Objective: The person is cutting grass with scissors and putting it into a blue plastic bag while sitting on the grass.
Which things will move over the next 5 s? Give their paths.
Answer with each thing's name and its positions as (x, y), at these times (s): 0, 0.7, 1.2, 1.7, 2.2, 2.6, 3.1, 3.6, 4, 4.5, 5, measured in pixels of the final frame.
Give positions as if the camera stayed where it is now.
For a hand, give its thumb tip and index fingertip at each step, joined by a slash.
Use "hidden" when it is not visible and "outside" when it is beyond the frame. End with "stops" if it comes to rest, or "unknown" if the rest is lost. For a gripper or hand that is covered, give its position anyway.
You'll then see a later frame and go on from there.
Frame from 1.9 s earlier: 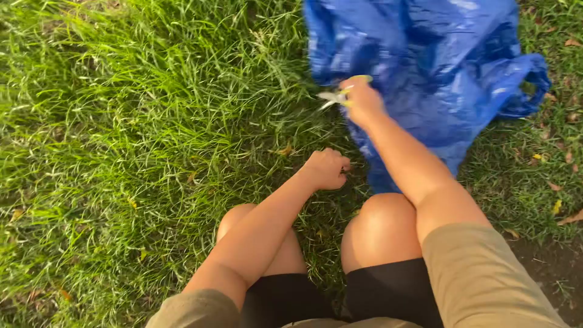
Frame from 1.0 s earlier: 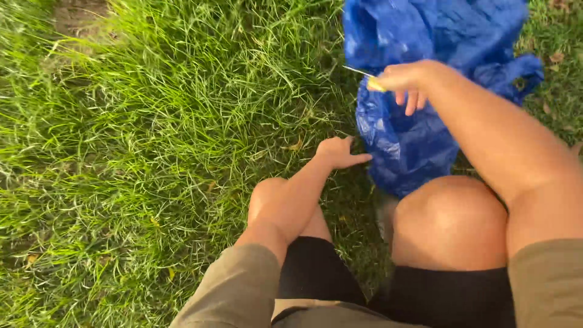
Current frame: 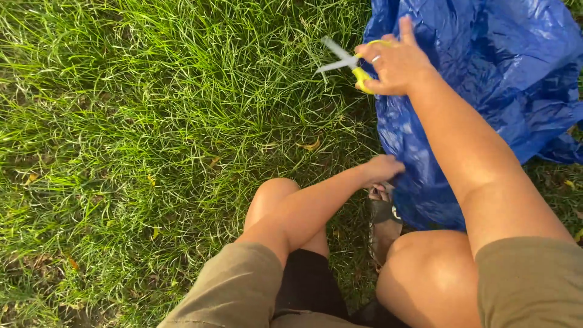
yellow-handled scissors: (353, 64) (338, 76) (367, 70) (401, 55) (405, 89) (453, 24) (394, 84) (300, 159) (292, 167) (311, 180) (333, 167)
blue plastic bag: (474, 96) (461, 89) (465, 82) (469, 79) (464, 96) (484, 81) (417, 92) (206, 133) (186, 147) (221, 165) (234, 151)
left hand: (405, 167)/(399, 172) (325, 109)/(323, 107) (292, 68)/(284, 60) (299, 100)/(282, 92) (363, 134)/(346, 96) (366, 108)/(365, 106) (339, 137)/(356, 124) (353, 220)/(349, 219) (259, 155)/(243, 108) (243, 157)/(256, 166) (277, 80)/(268, 86)
right hand: (360, 86)/(359, 48) (345, 101)/(344, 57) (363, 89)/(376, 65) (388, 71)/(409, 54) (399, 97)/(409, 91) (460, 37)/(438, 28) (386, 90)/(388, 79) (298, 204)/(274, 197) (310, 180)/(289, 175) (321, 174)/(309, 189) (345, 162)/(325, 172)

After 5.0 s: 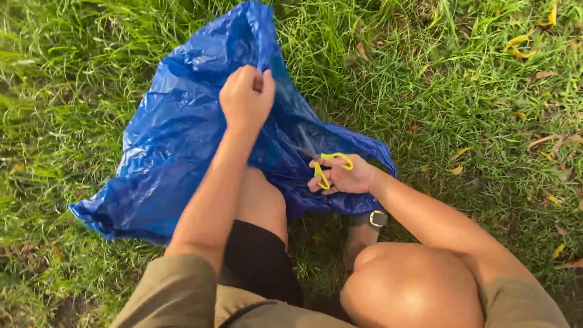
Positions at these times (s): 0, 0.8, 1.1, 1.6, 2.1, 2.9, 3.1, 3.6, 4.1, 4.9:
yellow-handled scissors: (321, 162) (350, 100) (345, 104) (344, 96) (336, 96) (328, 96) (331, 91) (330, 89) (355, 78) (389, 79)
left hand: (270, 75)/(260, 81) (330, 63)/(338, 43) (321, 74)/(334, 37) (326, 67)/(322, 70) (312, 75)/(309, 78) (306, 67)/(305, 67) (298, 57)/(298, 58) (301, 41)/(298, 42) (332, 35)/(330, 32) (372, 27)/(373, 25)
right hand: (332, 158)/(313, 167) (360, 102)/(340, 104) (356, 102)/(335, 105) (352, 97)/(334, 102) (342, 98)/(329, 101) (330, 102)/(321, 99) (339, 96)/(323, 97) (340, 90)/(321, 95) (372, 83)/(341, 84) (404, 82)/(376, 82)

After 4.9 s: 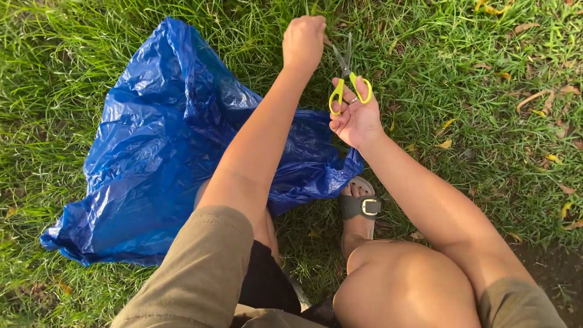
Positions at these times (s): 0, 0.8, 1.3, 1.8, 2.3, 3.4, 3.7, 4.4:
yellow-handled scissors: (347, 75) (311, 78) (291, 97) (296, 98) (319, 78) (399, 79) (401, 71) (398, 73)
blue plastic bag: (193, 153) (193, 153) (185, 166) (192, 154) (212, 144) (266, 93) (268, 92) (257, 98)
left hand: (322, 24)/(323, 22) (297, 36)/(297, 31) (225, 122)/(227, 119) (230, 140)/(229, 135) (253, 157)/(231, 146) (405, 41)/outside (398, 20)/(400, 15) (358, 21)/(361, 20)
right hand: (363, 76)/(335, 80) (317, 83)/(305, 83) (290, 111)/(286, 96) (297, 117)/(298, 96) (315, 99)/(325, 74) (389, 99)/(413, 77) (390, 93)/(416, 73) (392, 93)/(411, 74)

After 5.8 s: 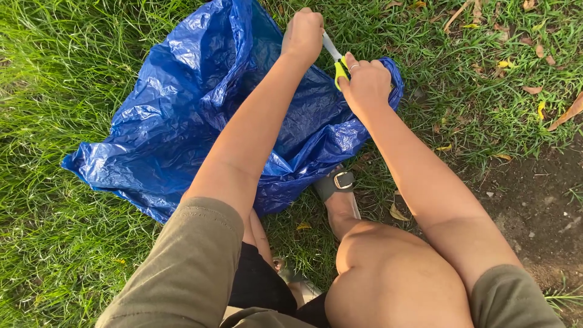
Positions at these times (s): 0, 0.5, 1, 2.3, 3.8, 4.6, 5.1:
yellow-handled scissors: (338, 59) (335, 56) (327, 55) (274, 102) (244, 87) (234, 92) (230, 92)
blue plastic bag: (223, 114) (220, 115) (213, 123) (205, 173) (187, 187) (196, 186) (192, 186)
left hand: (320, 27)/(320, 27) (254, 95)/(256, 91) (240, 122)/(237, 113) (203, 127)/(203, 129) (211, 76)/(185, 61) (207, 78)/(189, 72) (194, 93)/(188, 91)
right hand: (338, 82)/(347, 53) (337, 78)/(347, 51) (325, 76)/(339, 51) (280, 120)/(280, 95) (246, 104)/(249, 85) (248, 112)/(241, 83) (248, 106)/(237, 86)

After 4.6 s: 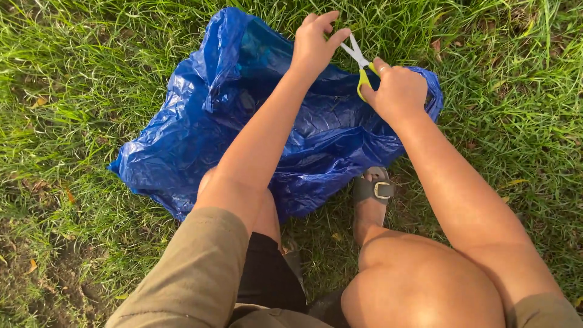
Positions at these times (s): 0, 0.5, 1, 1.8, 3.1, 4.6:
yellow-handled scissors: (363, 64) (359, 62) (350, 65) (361, 59) (331, 54) (315, 92)
blue plastic bag: (264, 123) (262, 121) (254, 121) (253, 118) (248, 126) (242, 160)
left hand: (346, 32)/(334, 13) (325, 37)/(321, 31) (294, 43)/(290, 28) (338, 23)/(331, 24) (291, 93)/(279, 95) (292, 69)/(273, 43)
right hand: (360, 91)/(375, 61) (364, 86)/(370, 61) (357, 85)/(359, 60) (361, 80)/(376, 54) (323, 77)/(339, 49) (317, 110)/(320, 98)

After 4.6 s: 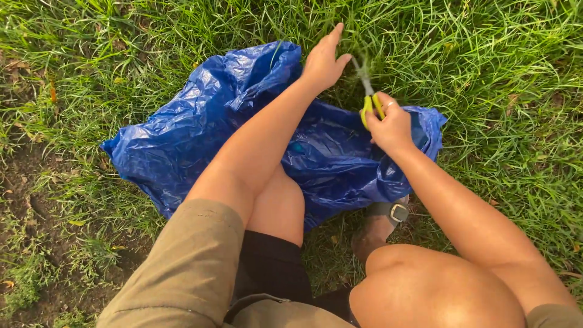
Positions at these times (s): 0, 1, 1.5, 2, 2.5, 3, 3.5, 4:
yellow-handled scissors: (369, 92) (363, 73) (348, 94) (361, 71) (394, 46) (390, 48) (343, 35) (350, 32)
blue plastic bag: (269, 137) (270, 128) (268, 128) (275, 123) (274, 110) (270, 111) (253, 110) (257, 114)
left hand: (350, 59)/(340, 24) (369, 36)/(364, 49) (322, 119)/(318, 123) (316, 108)/(310, 98) (366, 29)/outside outside (316, 18)/(320, 14) (326, 54)/(327, 52)
right hand: (365, 112)/(369, 99) (364, 93)/(374, 82) (353, 113)/(355, 90) (354, 91)/(370, 69) (383, 62)/(399, 54) (388, 68)/(402, 52) (340, 58)/(361, 38) (348, 59)/(364, 41)

